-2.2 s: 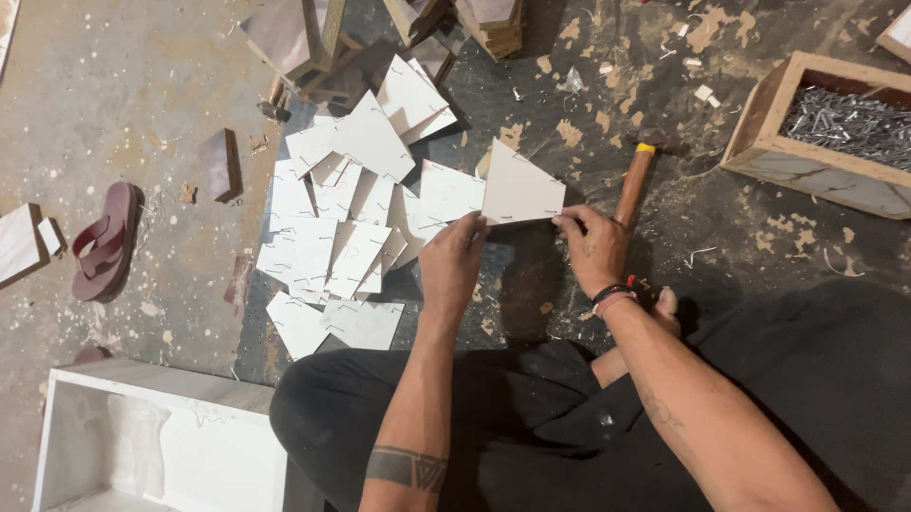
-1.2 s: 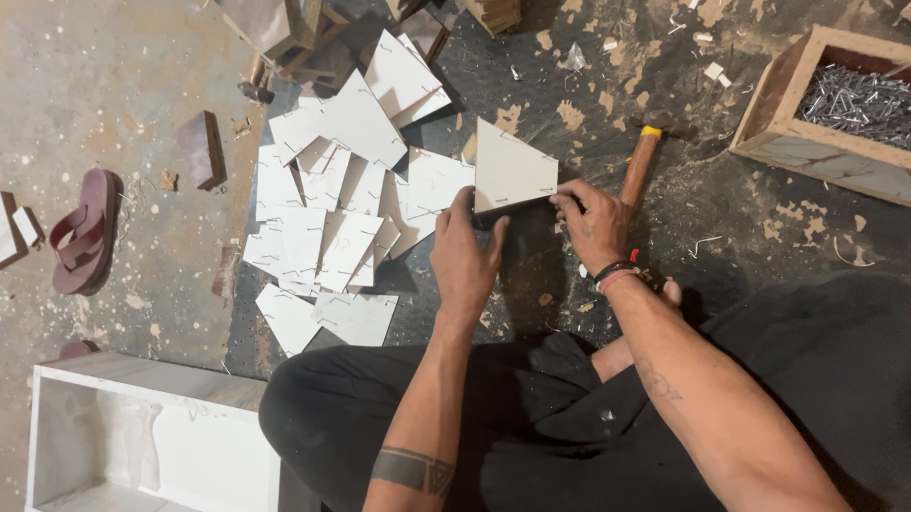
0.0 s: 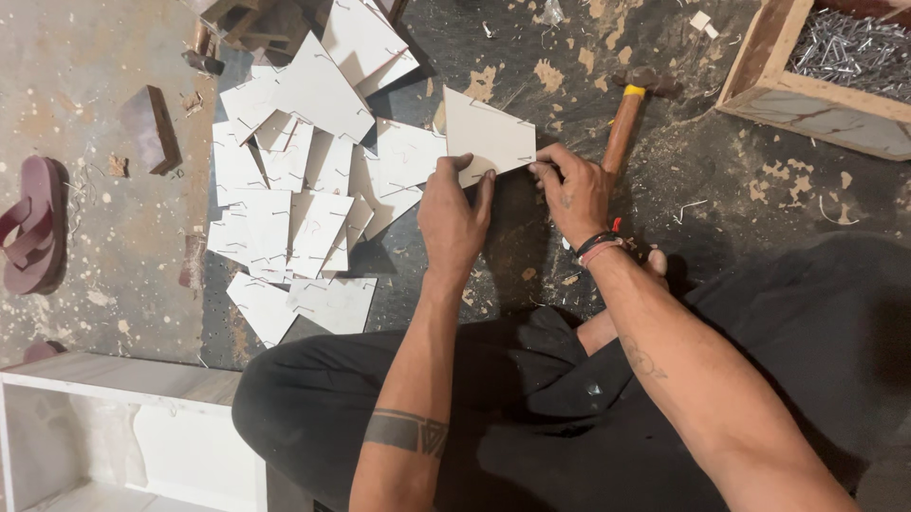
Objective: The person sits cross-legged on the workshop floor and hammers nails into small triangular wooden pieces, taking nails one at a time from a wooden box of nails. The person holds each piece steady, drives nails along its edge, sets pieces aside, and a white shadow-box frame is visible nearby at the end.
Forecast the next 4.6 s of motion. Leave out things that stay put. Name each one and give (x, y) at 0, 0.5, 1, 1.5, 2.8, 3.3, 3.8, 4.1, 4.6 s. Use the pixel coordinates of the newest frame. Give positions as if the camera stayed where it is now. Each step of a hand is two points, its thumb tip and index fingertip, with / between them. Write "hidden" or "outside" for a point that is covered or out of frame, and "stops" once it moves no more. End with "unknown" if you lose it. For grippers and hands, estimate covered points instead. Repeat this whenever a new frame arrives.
white trapezoid wooden assembly: (485, 138) (481, 141) (460, 120) (458, 117) (435, 119) (431, 121) (439, 133) stops
wooden-handled hammer with yellow tape: (618, 145) (617, 164) (564, 209) (573, 212) (520, 204) (526, 194) (545, 205) (524, 208) (522, 201)
left hand: (490, 171)/(464, 159) (487, 175)/(461, 164) (471, 155)/(447, 146) (469, 152)/(446, 143) (455, 152)/(435, 150) (449, 152)/(431, 152) (440, 182)/(419, 146) stops
right hand: (531, 160)/(534, 156) (593, 180)/(635, 144) (564, 232)/(549, 229) (550, 242)/(548, 236) (522, 218)/(527, 225) (523, 225)/(529, 229) (540, 232)/(542, 241) (524, 241)/(526, 248) (528, 255)/(525, 254)

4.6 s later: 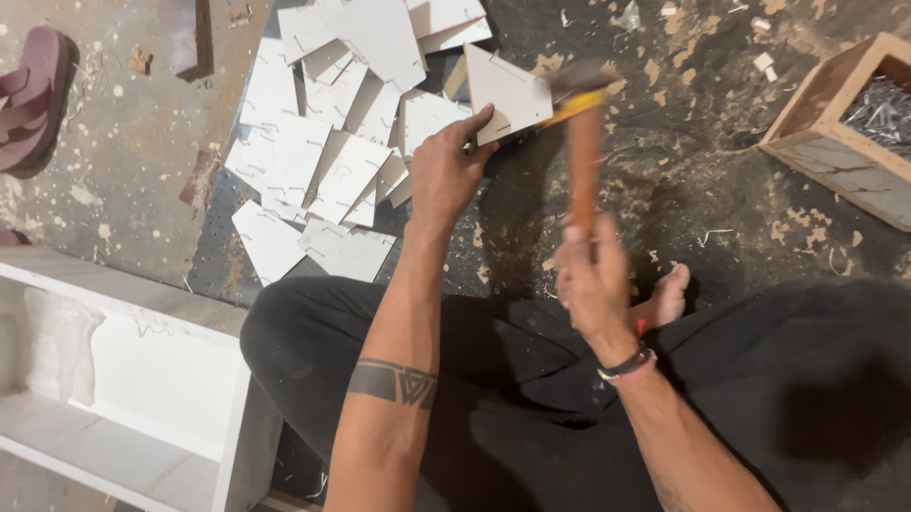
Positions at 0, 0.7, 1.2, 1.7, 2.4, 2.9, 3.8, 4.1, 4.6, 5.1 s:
white trapezoid wooden assembly: (505, 97) (503, 90) (502, 92) (503, 99) (530, 146) (543, 156) (543, 133) (546, 133) (546, 129) (579, 121)
wooden-handled hammer with yellow tape: (584, 178) (538, 211) (541, 201) (590, 173) (622, 203) (626, 187) stops
left hand: (495, 147)/(489, 104) (492, 146)/(489, 103) (489, 144)/(439, 64) (486, 154)/(436, 72) (477, 169)/(487, 118) (576, 197)/(562, 120) (556, 184)/(563, 104) (559, 182)/(573, 116) (556, 181)/(584, 118) (550, 173)/(543, 126)
right hand: (576, 230)/(569, 232) (539, 226)/(541, 237) (541, 233)/(546, 239) (579, 219)/(580, 232) (601, 214)/(599, 227) (597, 171)/(584, 116) (573, 172)/(581, 152) (574, 172)/(577, 152) (578, 167)/(582, 153) (560, 154)/(568, 160)

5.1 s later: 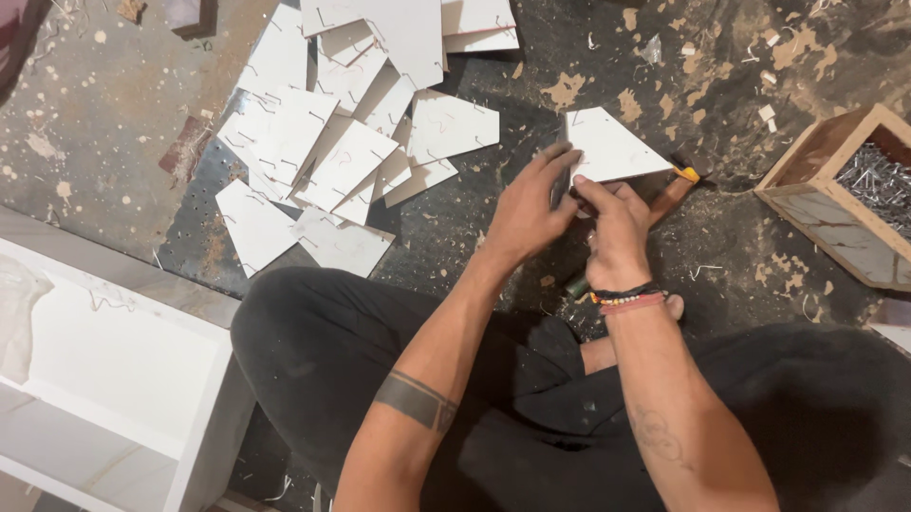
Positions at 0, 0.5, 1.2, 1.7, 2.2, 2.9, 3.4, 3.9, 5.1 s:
white trapezoid wooden assembly: (608, 149) (614, 154) (610, 160) (608, 162) (611, 162) (613, 168) (617, 184) (581, 182) (569, 191)
wooden-handled hammer with yellow tape: (651, 220) (651, 220) (683, 232) (744, 172) (861, 152) (689, 207) (690, 223) (696, 209) (641, 214)
left hand: (571, 197)/(570, 148) (577, 193)/(575, 139) (578, 195)/(571, 119) (578, 194)/(565, 119) (578, 193)/(561, 127) (576, 195)/(545, 123) (577, 198)/(572, 149) (552, 180)/(555, 141) (534, 180)/(527, 161)
right hand: (584, 180)/(590, 186) (584, 175)/(586, 180) (660, 233)/(664, 229) (733, 247)/(764, 185) (786, 232)/(837, 178) (714, 246)/(721, 202) (698, 264)/(704, 222) (688, 247)/(703, 210) (639, 249)/(648, 214)

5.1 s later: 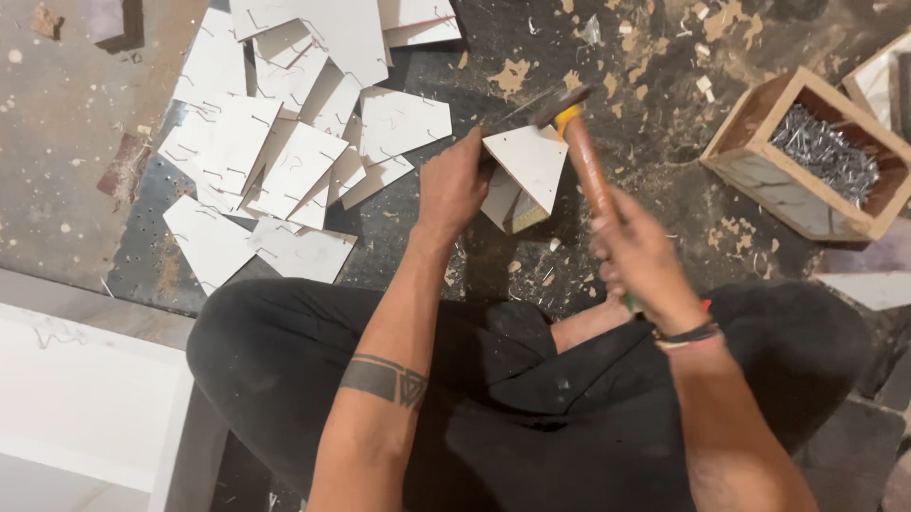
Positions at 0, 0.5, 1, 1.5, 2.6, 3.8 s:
white trapezoid wooden assembly: (527, 171) (522, 171) (521, 151) (511, 148) hidden hidden
wooden-handled hammer with yellow tape: (595, 185) (587, 199) (570, 210) (555, 206) (705, 191) hidden
left hand: (492, 162)/(483, 144) (481, 162)/(474, 138) (478, 126)/(447, 94) (513, 178)/(473, 134) (605, 150)/(607, 120) outside
right hand: (598, 219)/(603, 185) (585, 231)/(589, 198) (554, 232)/(555, 227) (539, 232)/(549, 223) (699, 179)/(693, 150) outside

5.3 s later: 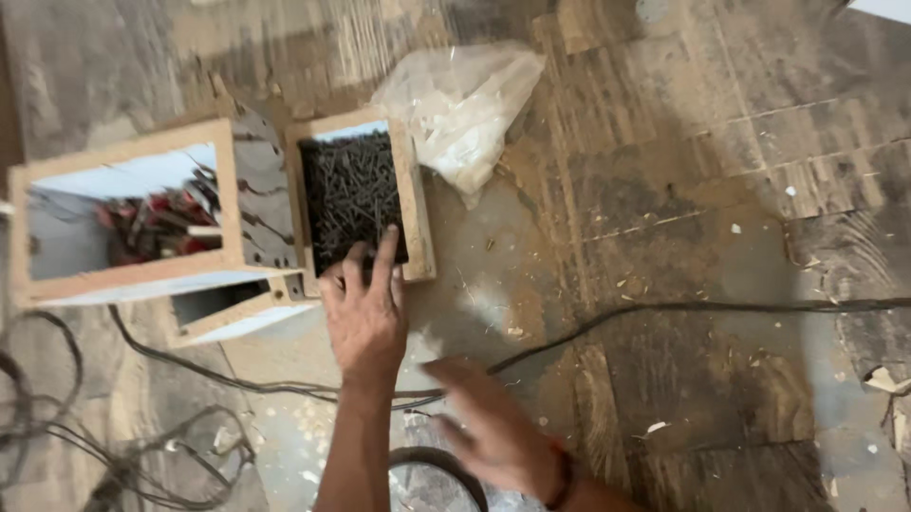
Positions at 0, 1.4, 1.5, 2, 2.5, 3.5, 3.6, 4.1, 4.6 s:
cardboard box of dark nails: hidden outside outside (875, 226) outside hidden hidden hidden hidden
long black nail: hidden hidden hidden hidden (893, 241) outside outside outside outside
left hand: (396, 274)/(388, 234) (880, 197)/(897, 163) (859, 271)/(850, 253) (836, 274)/(848, 254) (904, 258)/(880, 242) outside outside outside outside
right hand: (442, 418)/(435, 372) (880, 293)/(863, 264) outside outside/(910, 296) (871, 321)/(873, 306) unknown

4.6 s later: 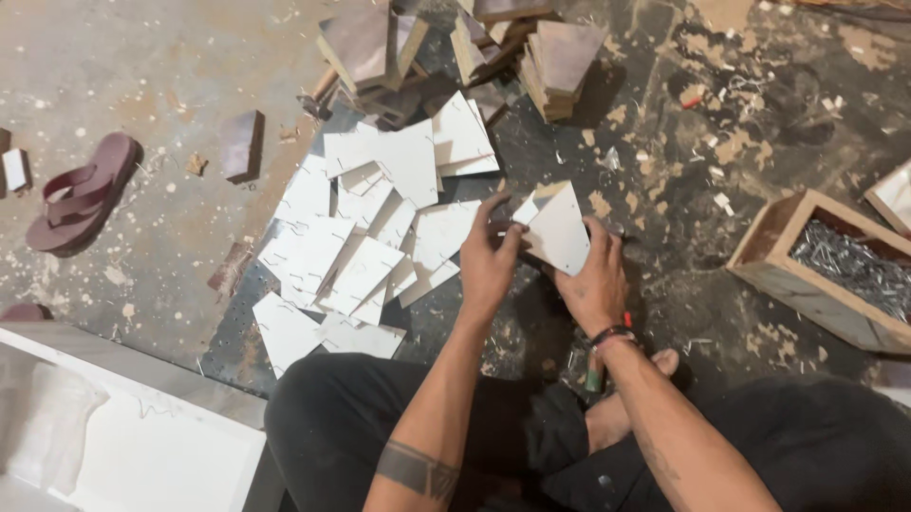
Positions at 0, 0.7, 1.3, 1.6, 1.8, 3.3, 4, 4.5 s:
white trapezoid wooden assembly: (555, 228) (572, 218) (571, 219) (571, 223) (570, 220) (541, 223) stops
wooden-handled hammer with yellow tape: (595, 321) (595, 321) (604, 307) (598, 297) (590, 295) (591, 305) (603, 296) (617, 291)
long black nail: (510, 228) (511, 234) (538, 220) (543, 242) (545, 253) (560, 228) (567, 226) (567, 230)
left hand: (516, 228)/(505, 198) (518, 237)/(517, 234) (534, 222)/(527, 214) (544, 246)/(532, 243) (552, 258)/(537, 252) (554, 223)/(553, 219) (562, 220)/(559, 216) (563, 220)/(559, 219)
right hand: (550, 263)/(588, 217) (557, 274)/(608, 240) (593, 291)/(614, 274) (596, 276)/(608, 265) (588, 274)/(596, 260) (574, 316)/(571, 310) (580, 321)/(585, 307) (595, 332)/(615, 306)

